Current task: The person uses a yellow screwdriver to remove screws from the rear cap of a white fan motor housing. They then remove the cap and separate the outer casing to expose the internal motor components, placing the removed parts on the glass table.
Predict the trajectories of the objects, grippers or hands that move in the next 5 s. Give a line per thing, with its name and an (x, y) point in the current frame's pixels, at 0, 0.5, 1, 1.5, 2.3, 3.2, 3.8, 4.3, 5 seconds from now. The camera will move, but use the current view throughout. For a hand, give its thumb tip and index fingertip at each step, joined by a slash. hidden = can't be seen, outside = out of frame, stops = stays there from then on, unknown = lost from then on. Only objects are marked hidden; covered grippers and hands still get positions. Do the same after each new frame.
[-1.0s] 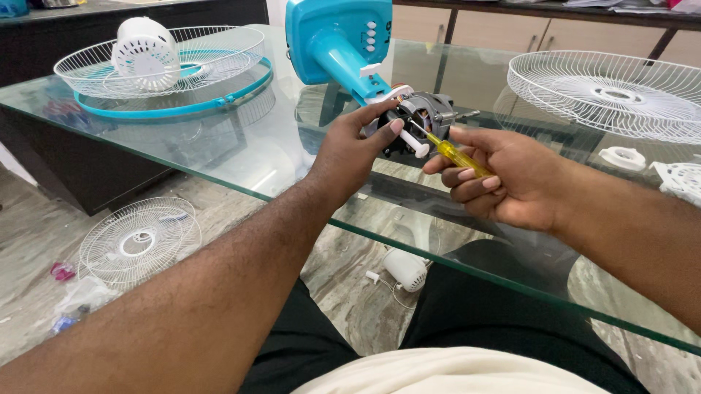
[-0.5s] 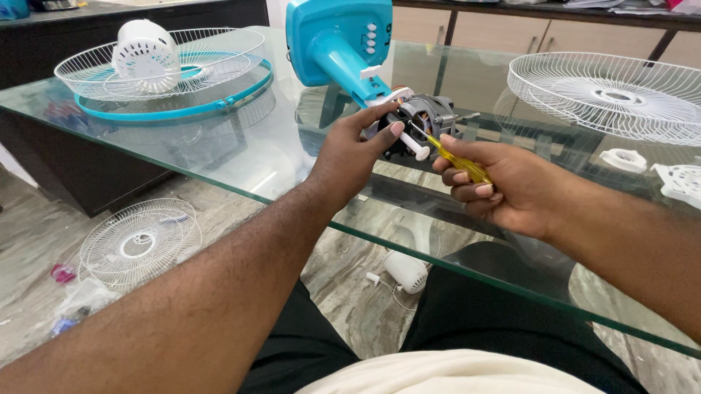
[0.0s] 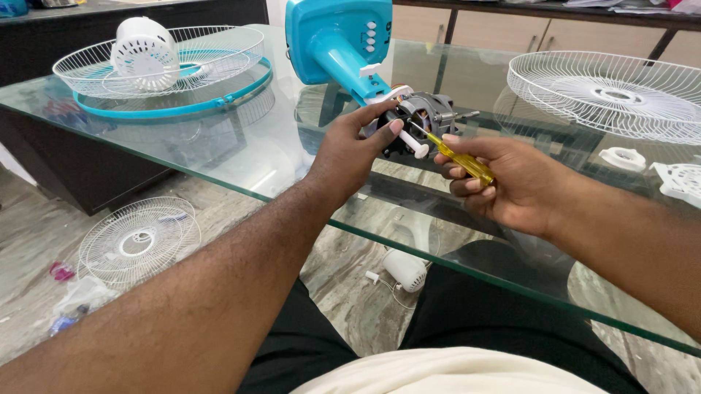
right hand: (449, 136)/(449, 157) (455, 139)/(444, 164) (454, 131)/(443, 163) (446, 138)/(439, 163) (443, 140)/(436, 169) (445, 147)/(438, 170) (442, 144)/(440, 165) stops

